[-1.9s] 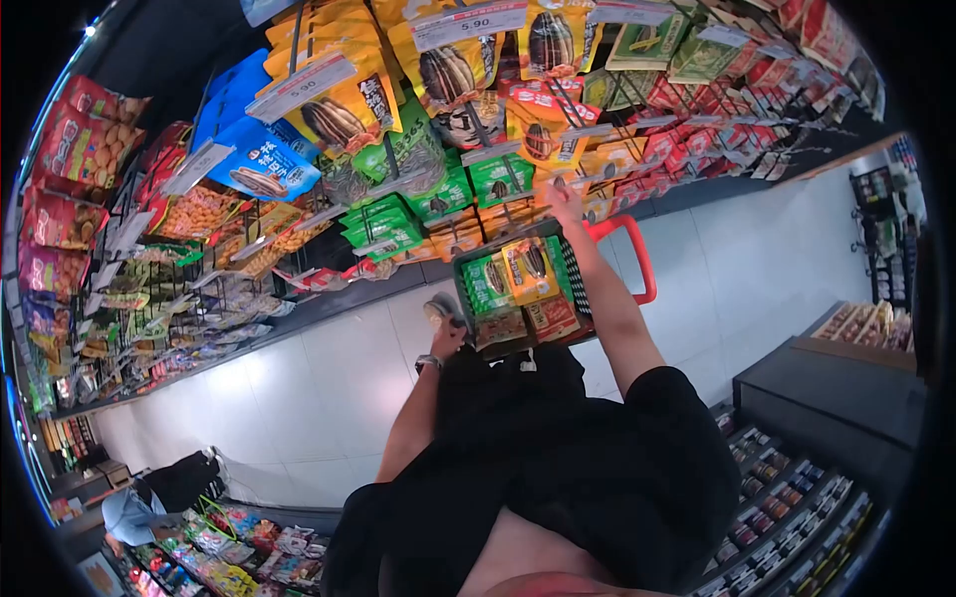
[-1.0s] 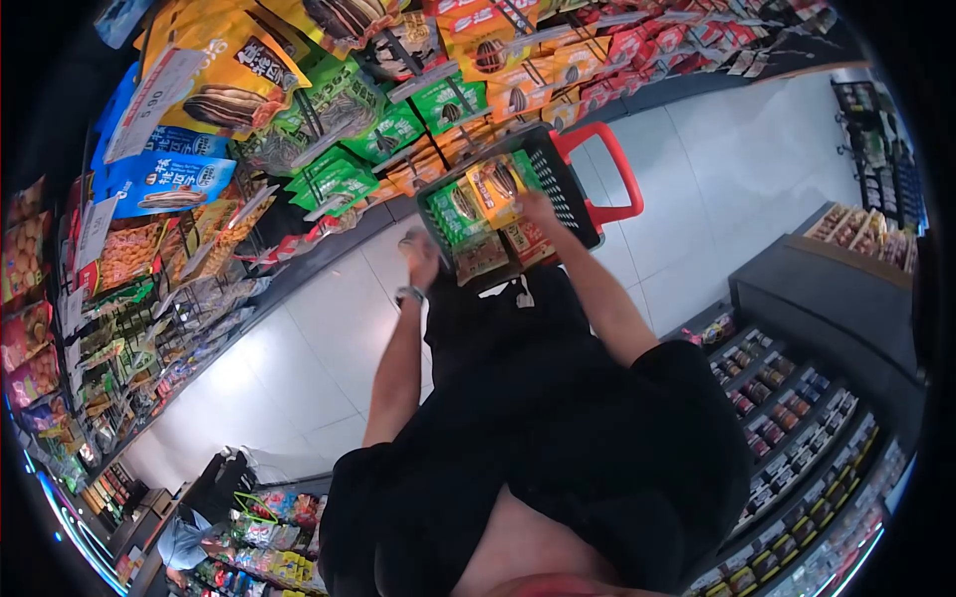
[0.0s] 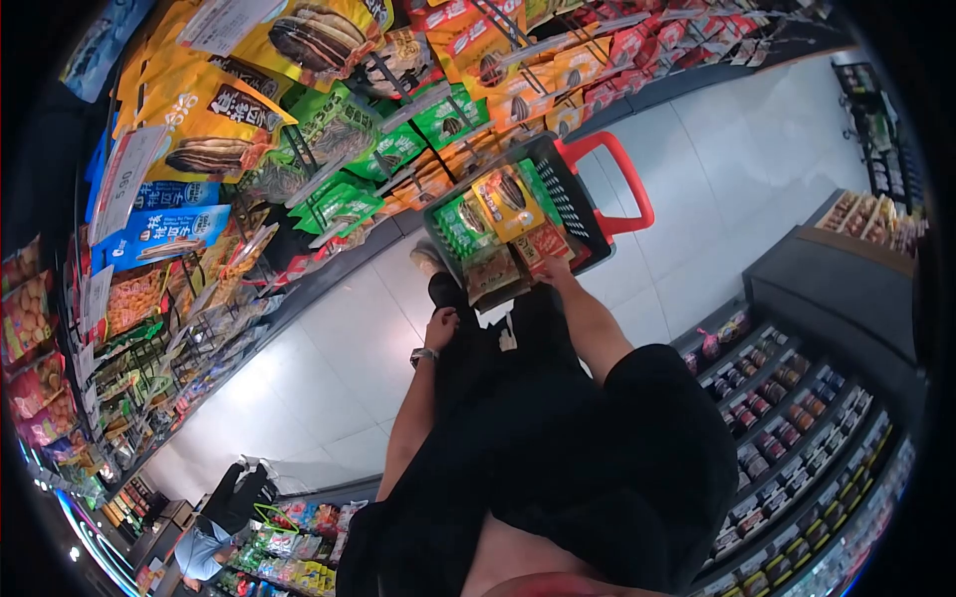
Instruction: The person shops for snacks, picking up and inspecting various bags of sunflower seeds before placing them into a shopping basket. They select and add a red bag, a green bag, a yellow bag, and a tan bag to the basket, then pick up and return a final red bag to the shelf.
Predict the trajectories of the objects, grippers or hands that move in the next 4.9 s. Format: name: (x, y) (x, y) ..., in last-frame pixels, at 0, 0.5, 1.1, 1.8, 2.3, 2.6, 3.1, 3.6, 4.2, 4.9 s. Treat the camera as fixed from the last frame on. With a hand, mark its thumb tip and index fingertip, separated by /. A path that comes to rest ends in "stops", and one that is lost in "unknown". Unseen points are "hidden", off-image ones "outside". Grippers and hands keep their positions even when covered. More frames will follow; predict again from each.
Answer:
yellow sunflower seed bag: (506, 201) (506, 201) (498, 203) (525, 263) (478, 245) (508, 224) (528, 219) (417, 180) (488, 42) outside
left hand: (458, 312)/(457, 307) (476, 303)/(474, 300) (466, 283)/(466, 278) (483, 261)/(488, 252) (443, 272)/(446, 260) (486, 270)/(486, 253) (515, 261)/(506, 240) (432, 247)/(411, 224) (498, 162)/(428, 114) (559, 85)/(501, 46)
right hand: (542, 252)/(544, 255) (534, 223)/(534, 227) (515, 209)/(521, 214) (553, 216)/(543, 213) (566, 210)/(509, 200) (524, 232)/(516, 213) (547, 221)/(539, 216) (496, 230)/(485, 211) (550, 123)/(536, 106) (618, 67)/(603, 51)

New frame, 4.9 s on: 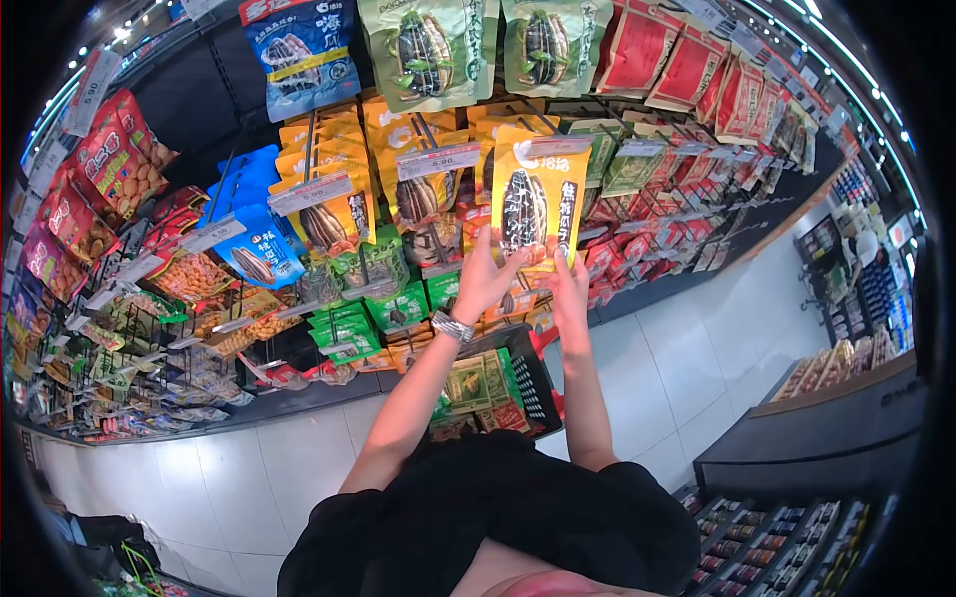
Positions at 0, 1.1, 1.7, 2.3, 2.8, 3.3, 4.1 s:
yellow sunflower seed bag: (538, 199) (536, 198) (532, 175) stops
left hand: (528, 251)/(508, 231) (529, 246)/(507, 232) (506, 287)/(479, 260) (443, 413)/(435, 411) (432, 427)/(429, 427) (421, 429)/(420, 429) (458, 401)/(457, 401)
right hand: (561, 251)/(557, 244) (567, 248)/(560, 242) (552, 259)/(551, 257) (481, 374)/(481, 375) (475, 417)/(478, 421) (480, 421)/(486, 429) (483, 398)/(487, 407)

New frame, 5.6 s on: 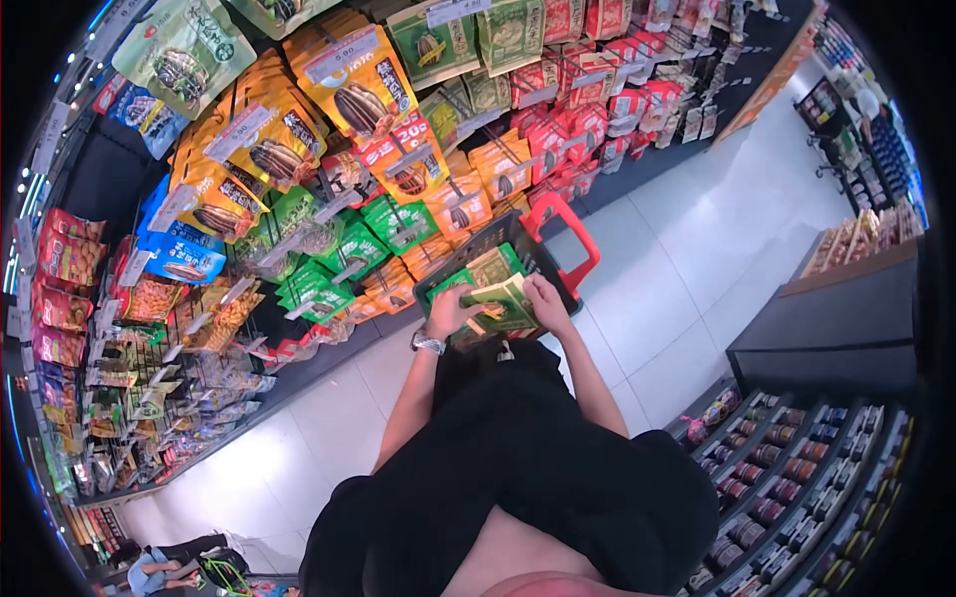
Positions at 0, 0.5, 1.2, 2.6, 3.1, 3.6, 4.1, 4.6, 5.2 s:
green seed bag with yellow stripe: (499, 306) (497, 259) (491, 171) (468, 65) (462, 66) (460, 66) (460, 63) (463, 64) (448, 63)
left hand: (486, 308)/(476, 290) (477, 261)/(468, 252) (458, 177)/(462, 171) (456, 76)/(451, 72) (439, 77)/(435, 75) (434, 76)/(428, 73) stops
right hand: (527, 281)/(527, 292) (532, 230)/(529, 233) (498, 183)/(498, 177) (500, 68)/(495, 56) (486, 65)/(483, 56) (456, 17)/(468, 1) (448, 12)/outside (459, 15)/outside (465, 41)/(470, 37)

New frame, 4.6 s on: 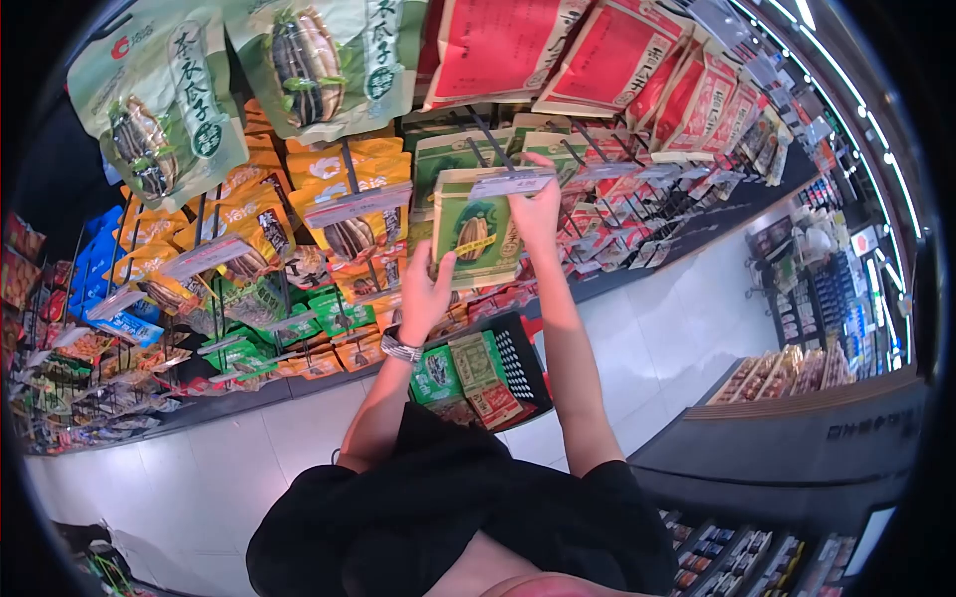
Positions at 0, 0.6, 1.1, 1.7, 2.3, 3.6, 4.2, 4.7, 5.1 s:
green seed bag with yellow stripe: (478, 230) (458, 207) (459, 192) stops
green and tan illustrated seed bag: (474, 361) (474, 361) (474, 361) (474, 361) (474, 361) (529, 390) (513, 344) (559, 233) (565, 226)
left hand: (455, 253)/(447, 242) (443, 228)/(436, 226) (461, 316)/(443, 301) (470, 423)/(464, 421) (473, 409)/(468, 409) (538, 388)/(532, 378) (525, 350)/(510, 334) (536, 303)/(531, 282) (532, 294)/(523, 264)
right hand: (502, 180)/(526, 156) (491, 204)/(496, 194) (522, 321)/(519, 323) (495, 399)/(493, 401) (497, 374)/(495, 378) (574, 350)/(571, 355) (544, 357)/(538, 349) (596, 252)/(589, 243) (596, 242)/(590, 232)

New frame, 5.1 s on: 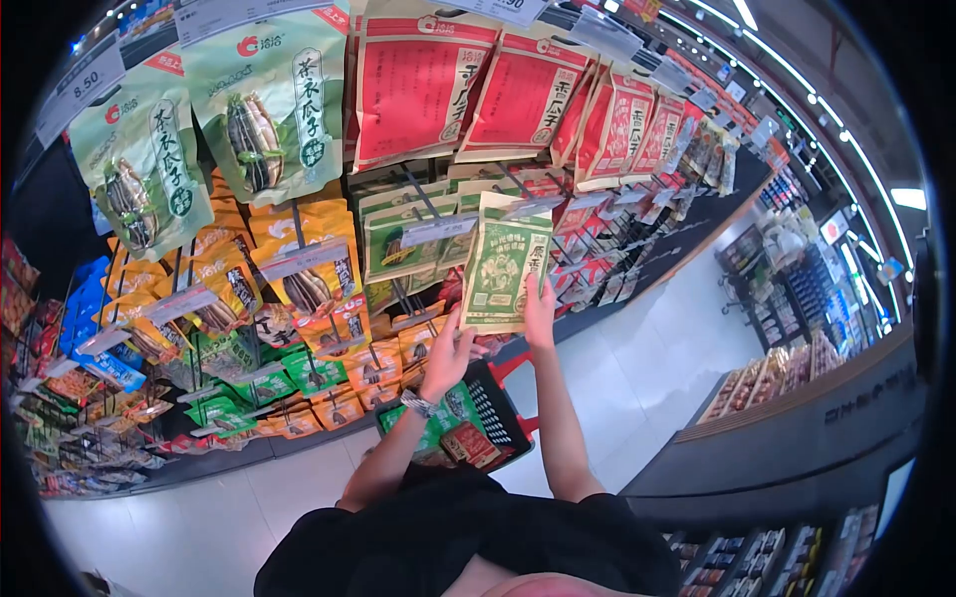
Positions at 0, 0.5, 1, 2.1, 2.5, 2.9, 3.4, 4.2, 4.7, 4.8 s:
green and tan illustrated seed bag: (506, 267) (496, 270) (480, 235) stops
red and tan seed bag: (469, 445) (469, 445) (469, 445) (469, 445) (469, 445) (469, 445) (502, 427) (525, 415) (531, 392) (538, 374)
shopping basket with red handle: (459, 422) (459, 422) (459, 422) (494, 411) (504, 406) (500, 405) stops
left hand: (474, 332)/(464, 305) (463, 343)/(448, 311) (405, 444)/(403, 441) (442, 459)/(436, 462) (445, 440)/(440, 442) (488, 404)/(485, 409) (539, 427)/(536, 431) (555, 393)/(567, 375) (549, 369)/(538, 377) (554, 351)/(547, 358)
right hand: (532, 276)/(526, 268) (517, 291)/(520, 286) (518, 422)/(521, 423) (588, 379)/(588, 380) (592, 373)/(596, 374) (564, 409)/(568, 411) (546, 412)/(542, 417) (580, 386)/(567, 397) (578, 369)/(586, 353) (580, 363)/(590, 345)

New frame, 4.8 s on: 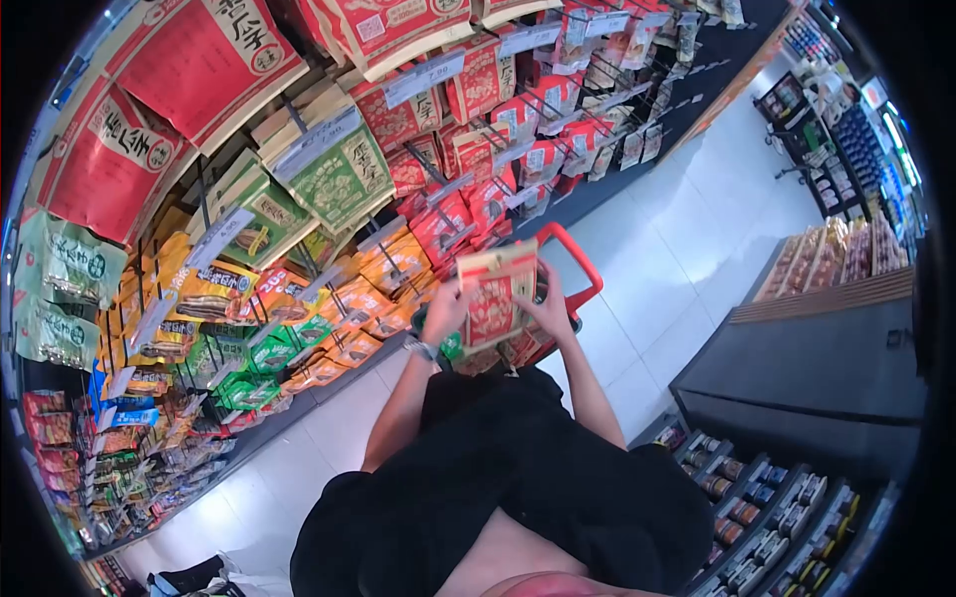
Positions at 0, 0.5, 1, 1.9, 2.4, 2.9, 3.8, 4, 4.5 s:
red and tan seed bag: (496, 297) (476, 303) (451, 250) (457, 232) (448, 221) (442, 195) stops
red and tan seed bag: hidden hidden (516, 344) (516, 344) (516, 344) (516, 344) (526, 331) (527, 329) (544, 328)
left hand: (476, 285)/(474, 294) (454, 291)/(453, 287) (445, 264)/(434, 256) (443, 242)/(427, 239) (443, 283)/(440, 277) (448, 352)/(449, 354) (480, 370)/(478, 368) (490, 365)/(488, 363) (539, 327)/(541, 298)
right hand: (521, 292)/(538, 262) (500, 313)/(499, 304) (474, 266)/(475, 252) (479, 251)/(483, 239) (473, 237)/(484, 232) (530, 329)/(544, 328) (532, 333)/(527, 332) (534, 326)/(527, 328) (561, 313)/(550, 321)

